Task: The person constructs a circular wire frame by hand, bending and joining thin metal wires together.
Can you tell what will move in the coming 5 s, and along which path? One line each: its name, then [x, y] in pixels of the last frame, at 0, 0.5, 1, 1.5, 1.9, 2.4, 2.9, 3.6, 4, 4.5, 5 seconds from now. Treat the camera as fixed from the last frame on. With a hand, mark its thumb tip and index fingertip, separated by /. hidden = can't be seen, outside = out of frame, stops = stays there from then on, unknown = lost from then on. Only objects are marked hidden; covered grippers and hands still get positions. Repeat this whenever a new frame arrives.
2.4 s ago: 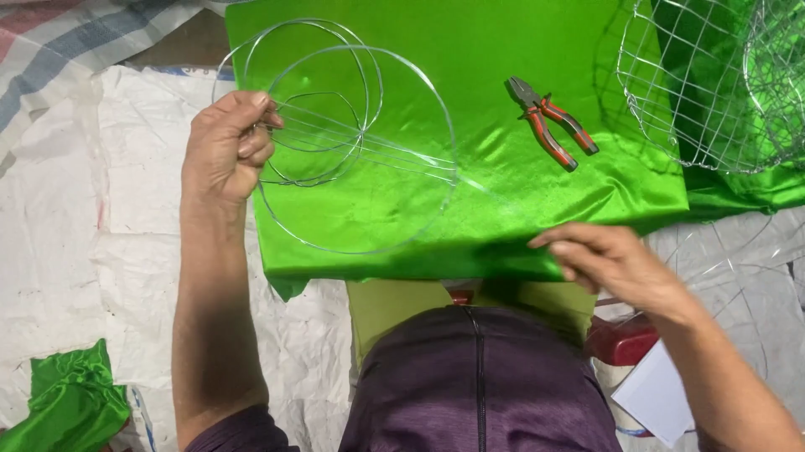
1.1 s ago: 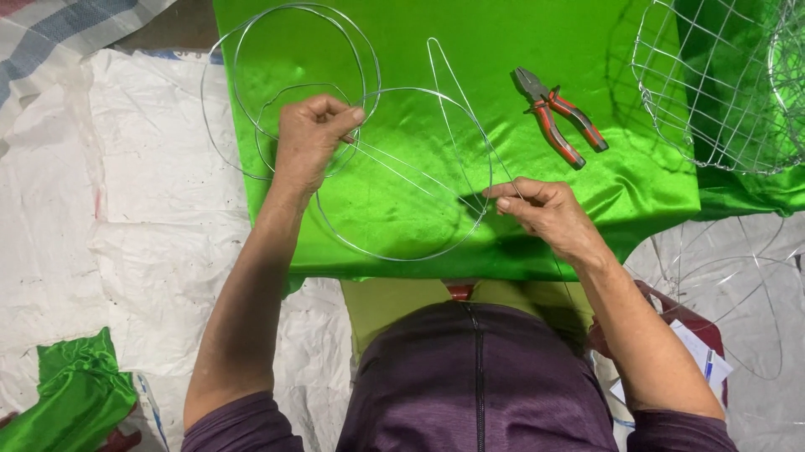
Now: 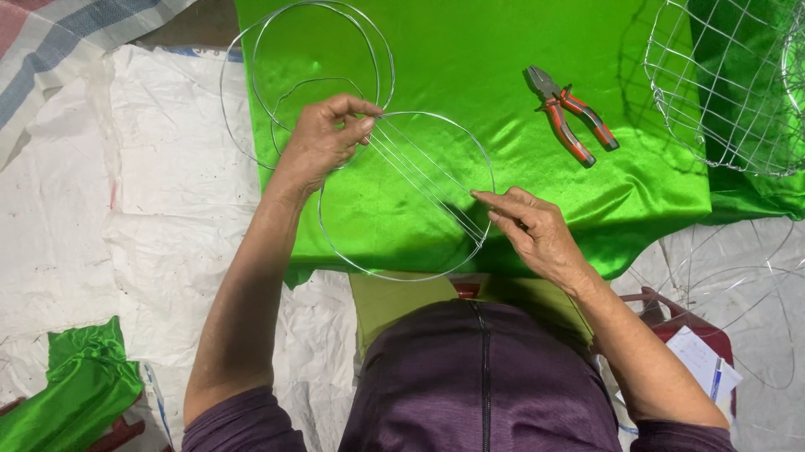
wire hoop with cross wires: [406, 196] [425, 185] [434, 183] [427, 184] [431, 182] [434, 184] [439, 171] [438, 176] [427, 188] [431, 179] [438, 165]
left hand: [369, 124]/[377, 112] [387, 107]/[383, 107] [390, 112]/[388, 113] [403, 103]/[397, 103] [398, 107]/[392, 108] [391, 114]/[389, 114] [386, 106]/[386, 108] [390, 113]/[383, 113] [400, 118]/[393, 116] [406, 101]/[391, 105] [378, 93]/[388, 104]
right hand: [490, 214]/[474, 196] [502, 201]/[494, 214] [506, 206]/[499, 195] [504, 223]/[494, 214] [506, 215]/[499, 213] [508, 211]/[502, 206] [511, 200]/[529, 168] [491, 220]/[487, 208] [498, 212]/[492, 196] [499, 210]/[484, 205] [505, 199]/[495, 205]

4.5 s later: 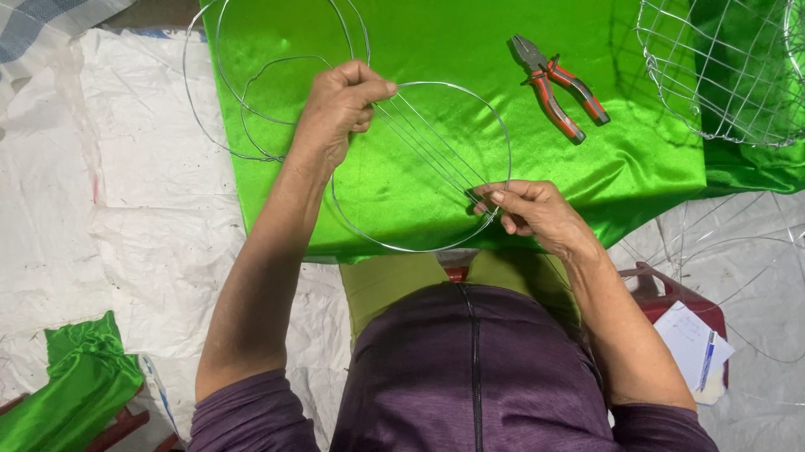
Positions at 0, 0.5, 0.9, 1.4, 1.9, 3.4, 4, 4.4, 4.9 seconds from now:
wire hoop with cross wires: [420, 167] [426, 153] [412, 166] [417, 168] [411, 209] [389, 215] [389, 205] [380, 255] [428, 160]
left hand: [390, 85]/[374, 90] [358, 78]/[371, 88] [351, 104]/[371, 85] [357, 125]/[345, 119] [350, 178]/[349, 175] [327, 160]/[325, 159] [336, 143]/[335, 146] [351, 186]/[349, 188] [342, 172]/[356, 149]
right hand: [492, 197]/[477, 193] [499, 186]/[489, 192] [488, 195]/[477, 201] [491, 196]/[479, 201] [483, 226]/[475, 236] [479, 243]/[464, 241] [467, 237]/[461, 235] [443, 302]/[441, 299] [472, 229]/[472, 231]

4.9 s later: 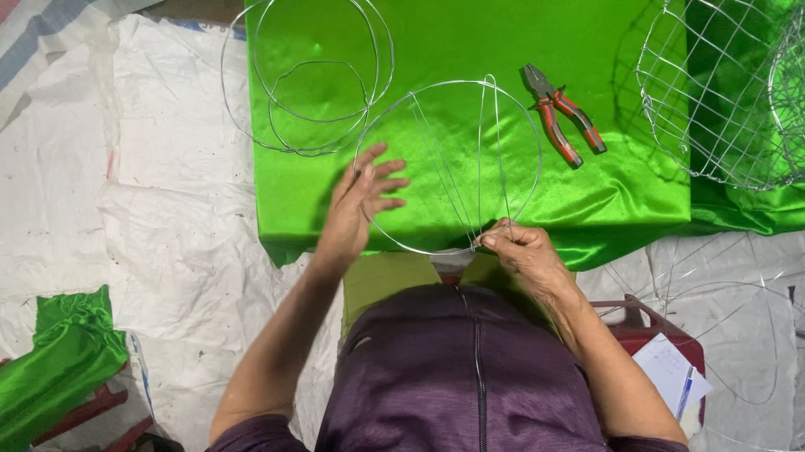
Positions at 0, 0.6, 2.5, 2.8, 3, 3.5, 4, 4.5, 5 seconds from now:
wire hoop with cross wires: [449, 167] [446, 171] hidden outside [582, 7] [589, 21] [530, 48] [498, 65] [457, 86]
left hand: [370, 166]/[383, 146] [371, 172]/[399, 167] [341, 97]/[380, 82] [570, 194]/[570, 160] [543, 180]/[548, 152] [525, 178]/[529, 162] [504, 176]/[507, 167] [492, 176]/[498, 170] [470, 176]/[472, 169]
right hand: [484, 237]/[484, 240] [500, 213]/[494, 196] unknown

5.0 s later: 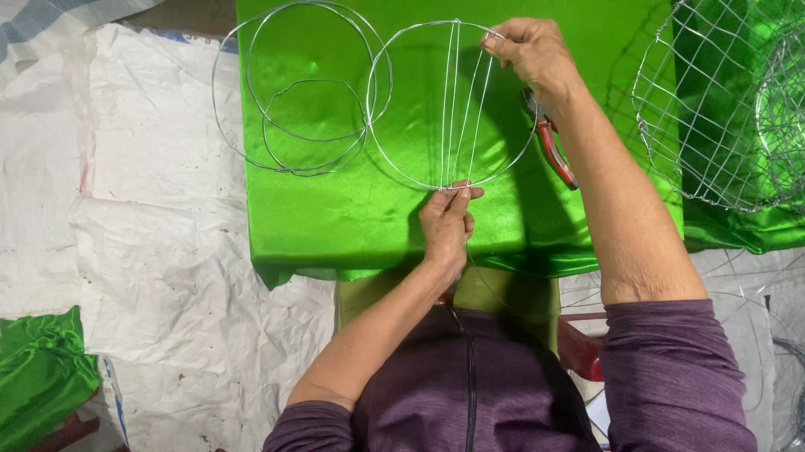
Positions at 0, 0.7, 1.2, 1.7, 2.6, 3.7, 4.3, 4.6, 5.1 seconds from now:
wire hoop with cross wires: [453, 105] [428, 119] [422, 120] [427, 97] [447, 94] [460, 84] [456, 96] [453, 101] [443, 133]
left hand: [466, 193]/[468, 186] [455, 192]/[455, 183] [452, 194]/[457, 184] [457, 192]/[463, 179] [471, 199]/[478, 186] [472, 199]/[461, 193] [461, 192]/[470, 190] [450, 192]/[462, 192] [405, 60]/[386, 21]
right hand: [487, 42]/[486, 39] [496, 83]/[501, 56] [486, 68]/[481, 64] [503, 34]/[493, 22] [525, 21]/[523, 18] [527, 9]/[531, 2] [506, 22]/[513, 16] [512, 24]/[510, 15] [481, 46]/[476, 40]

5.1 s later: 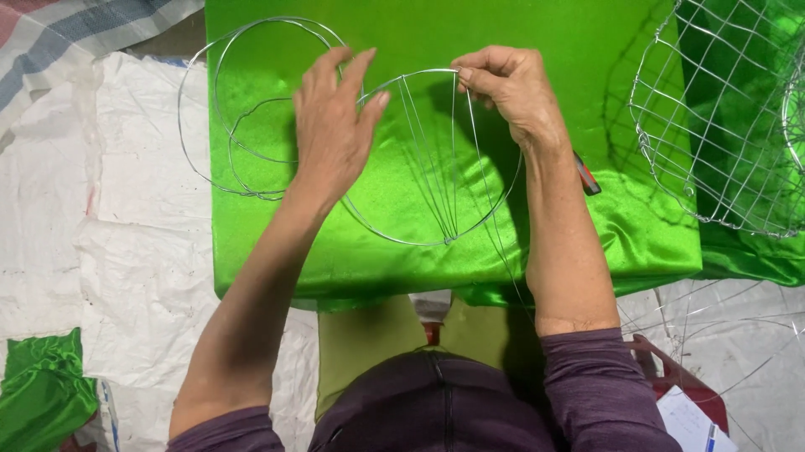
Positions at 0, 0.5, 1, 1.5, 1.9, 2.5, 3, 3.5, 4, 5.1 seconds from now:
wire hoop with cross wires: [430, 157] [430, 171] [425, 174] [424, 186] [436, 184] [421, 167] [431, 157] [424, 165] [424, 158] [426, 141]
left hand: [384, 90]/[368, 53] [433, 87]/[427, 89] [423, 89]/[437, 90] [418, 100]/[418, 98] [426, 93]/[436, 88] [418, 91]/[410, 91] [408, 73]/[401, 74] [403, 84]/[390, 81] [415, 104]/[384, 85] [372, 39]/[380, 69]
right hand: [465, 72]/[459, 66] [445, 88]/[444, 83] [438, 80]/[467, 35] [489, 123]/[488, 122] [493, 208]/[478, 195] [477, 191]/[475, 202] [501, 216]/[490, 213] [496, 212]/[497, 229] [495, 205]/[498, 225] [494, 217]/[488, 225]

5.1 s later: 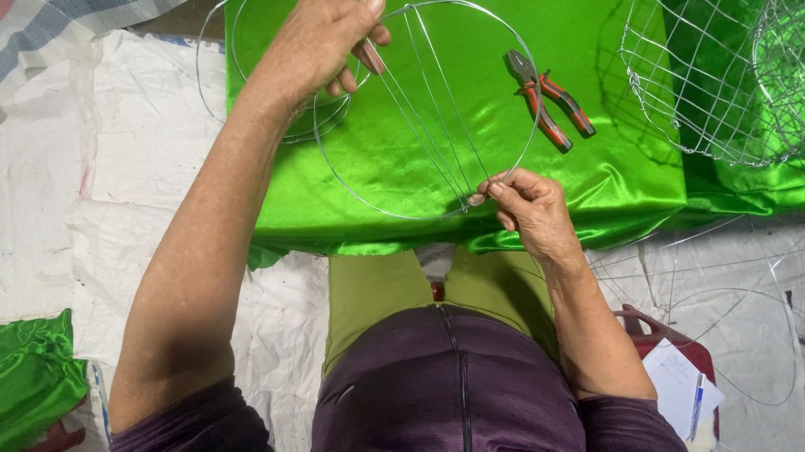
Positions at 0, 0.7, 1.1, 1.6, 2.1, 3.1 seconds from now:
wire hoop with cross wires: [426, 109] [419, 117] [422, 111] [547, 2] [532, 8] [468, 48]
left hand: [379, 5]/[383, 40] [408, 19]/[386, 25] [403, 16]/[379, 13] [516, 184]/[501, 161] [513, 164]/[511, 141] [507, 173]/[506, 160]
right hand: [490, 186]/[484, 193] [481, 190]/[477, 197] [485, 185]/[483, 196] [559, 137]/[552, 131] [538, 148]/[532, 141] [514, 160]/[518, 138]

